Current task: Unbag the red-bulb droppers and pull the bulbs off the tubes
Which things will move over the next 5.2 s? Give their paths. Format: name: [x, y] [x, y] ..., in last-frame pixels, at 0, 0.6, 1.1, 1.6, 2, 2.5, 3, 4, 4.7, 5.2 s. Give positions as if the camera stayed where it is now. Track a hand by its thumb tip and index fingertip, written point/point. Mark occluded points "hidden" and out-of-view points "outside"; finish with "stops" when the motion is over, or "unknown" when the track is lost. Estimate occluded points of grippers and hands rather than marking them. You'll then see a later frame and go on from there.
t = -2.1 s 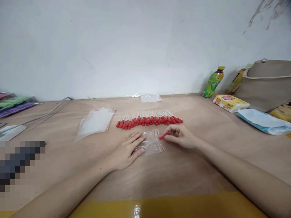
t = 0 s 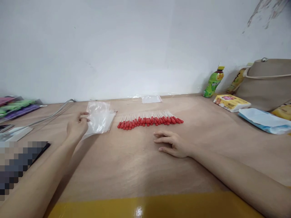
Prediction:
clear zip bag: hidden [83, 136] [83, 136] [83, 136] [81, 136] [79, 136] [99, 121] [96, 124] stops
red dropper bulb: hidden hidden hidden hidden hidden hidden [120, 122] hidden [143, 134] [148, 134]
clear dropper tube: hidden hidden hidden hidden hidden hidden [123, 116] hidden [149, 135] [150, 136]
right hand: [161, 150]/[154, 143] [161, 148]/[156, 143] [162, 125]/[167, 111] [162, 122]/[166, 113] [161, 130]/[159, 122] [161, 132]/[158, 125] [160, 136]/[160, 136] [161, 137]/[160, 136] [151, 138]/[148, 133] [152, 135]/[149, 135]

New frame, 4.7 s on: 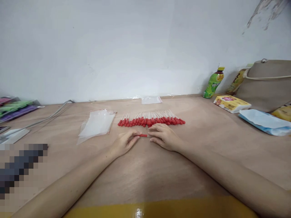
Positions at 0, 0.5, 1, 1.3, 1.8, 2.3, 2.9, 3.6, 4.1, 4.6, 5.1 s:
red dropper bulb: [143, 136] [148, 136] [147, 139] [147, 140] [146, 140] [146, 141] [145, 141] [143, 140] [127, 132] [120, 132] hidden
clear dropper tube: [150, 136] [150, 138] [150, 139] [150, 139] [150, 140] [149, 141] [149, 141] [149, 140] [151, 129] [148, 132] [148, 135]
left hand: [138, 137]/[140, 134] [151, 138]/[153, 134] [148, 139]/[150, 138] [147, 141]/[150, 140] [148, 141]/[149, 137] [147, 141]/[148, 140] [146, 145]/[148, 141] [145, 143]/[145, 139] [127, 132]/[128, 132] [124, 131]/[121, 130] [138, 121]/[134, 121]
right hand: [151, 140]/[148, 135] [152, 136]/[150, 136] [153, 138]/[152, 140] [153, 139]/[152, 140] [151, 141]/[147, 136] [151, 142]/[150, 141] [155, 142]/[150, 140] [154, 142]/[147, 138] [159, 134]/[153, 128] [151, 137]/[148, 137] [145, 148]/[145, 135]

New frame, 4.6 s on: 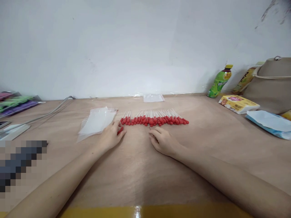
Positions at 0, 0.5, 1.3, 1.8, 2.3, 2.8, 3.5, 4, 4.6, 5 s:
red dropper bulb: hidden hidden [141, 136] [144, 139] [146, 140] [146, 141] [134, 134] [117, 124] [118, 132] [118, 131]
clear dropper tube: hidden hidden [154, 136] [152, 139] [150, 140] [151, 141] [154, 133] [154, 128] [154, 127] [153, 130]
left hand: [125, 130]/[122, 128] [139, 120]/[135, 119] [139, 136]/[138, 134] [144, 142]/[145, 136] [148, 142]/[150, 136] [147, 142]/[148, 141] [134, 134]/[137, 134] [120, 125]/[119, 122] [121, 128]/[118, 126] [121, 124]/[118, 125]
right hand: [152, 136]/[149, 136] [147, 147]/[147, 135] [157, 139]/[153, 125] [156, 139]/[150, 136] [153, 142]/[149, 136] [154, 143]/[150, 140] [159, 137]/[154, 134] [160, 132]/[156, 129] [159, 130]/[156, 130] [151, 138]/[153, 135]

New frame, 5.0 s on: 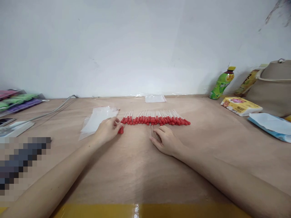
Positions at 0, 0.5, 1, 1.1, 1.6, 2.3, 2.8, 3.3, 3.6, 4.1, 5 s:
red dropper bulb: hidden hidden [143, 132] [146, 134] [147, 136] [149, 138] [149, 139] [149, 139] [149, 140] [148, 141] [137, 135]
clear dropper tube: hidden hidden [155, 130] [155, 134] [155, 136] [153, 139] [152, 139] [153, 140] [152, 140] [152, 141] [155, 138]
left hand: [123, 124]/[120, 124] [128, 118]/[124, 120] [138, 131]/[138, 131] [142, 136]/[142, 135] [147, 139]/[149, 132] [150, 140]/[153, 137] [149, 141]/[150, 141] [150, 142]/[152, 138] [150, 141]/[151, 140] [148, 143]/[151, 143] [138, 138]/[143, 138]
right hand: [152, 138]/[154, 135] [157, 135]/[157, 134] [160, 136]/[158, 122] [159, 138]/[155, 127] [158, 138]/[154, 135] [156, 140]/[150, 135] [156, 142]/[151, 139] [157, 142]/[152, 139] [155, 142]/[151, 139] [158, 143]/[152, 139] [165, 141]/[156, 137]

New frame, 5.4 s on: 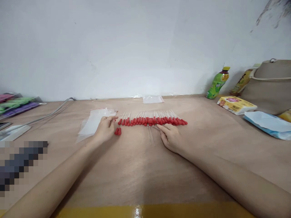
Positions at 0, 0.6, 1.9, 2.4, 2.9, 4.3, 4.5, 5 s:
red dropper bulb: [114, 121] [113, 127] [114, 130] stops
clear dropper tube: [155, 128] [154, 132] hidden hidden hidden hidden [154, 135] [154, 135]
red dropper bulb: [120, 122] [120, 122] [141, 135] [145, 138] [148, 140] [137, 140] [122, 124] [110, 125]
clear dropper tube: [124, 116] [124, 116] [149, 134] [152, 139] [151, 140] [153, 138] [156, 131] [159, 128]
left hand: [115, 121]/[118, 118] [118, 123]/[116, 124] [140, 138]/[138, 138] [147, 142]/[148, 134] [148, 142]/[149, 138] [137, 140]/[140, 139] [122, 125]/[123, 123] [115, 126]/[111, 124]
right hand: [162, 132]/[157, 128] [152, 138]/[153, 134] [157, 141]/[152, 128] [155, 140]/[151, 135] [153, 142]/[149, 136] [160, 140]/[154, 138] [161, 133]/[157, 129] [164, 132]/[160, 131]

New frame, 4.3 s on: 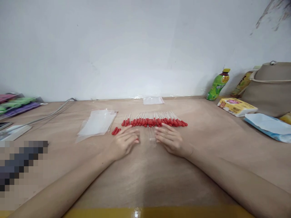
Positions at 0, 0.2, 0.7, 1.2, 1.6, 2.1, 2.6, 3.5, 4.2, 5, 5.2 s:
red dropper bulb: [137, 141] [122, 125] [110, 126] [110, 128] [110, 129] stops
clear dropper tube: [153, 139] [156, 133] [159, 130] hidden hidden hidden hidden hidden hidden hidden hidden
red dropper bulb: [123, 123] [123, 123] [123, 123] [123, 124] [123, 122] [139, 133] [143, 139] [145, 141] [144, 143] [143, 146] [131, 137]
clear dropper tube: [126, 116] [126, 116] [126, 116] [126, 116] [125, 116] [150, 133] [151, 139] [148, 141] [148, 143] [148, 146] [155, 136]
left hand: [137, 141]/[139, 140] [121, 126]/[123, 124] [115, 127]/[111, 125] [125, 121]/[120, 124] [122, 120]/[118, 125] [134, 135]/[137, 134] [141, 141]/[142, 140] [146, 142]/[147, 140] [144, 144]/[146, 143] [143, 147]/[145, 146] [133, 137]/[136, 139]
right hand: [159, 141]/[154, 139] [161, 134]/[157, 130] [164, 134]/[159, 132] [153, 139]/[156, 136] [155, 135]/[157, 130] [156, 139]/[153, 123] [153, 141]/[149, 134] [152, 143]/[146, 139] [155, 145]/[149, 141] [158, 147]/[150, 145] [163, 139]/[155, 136]

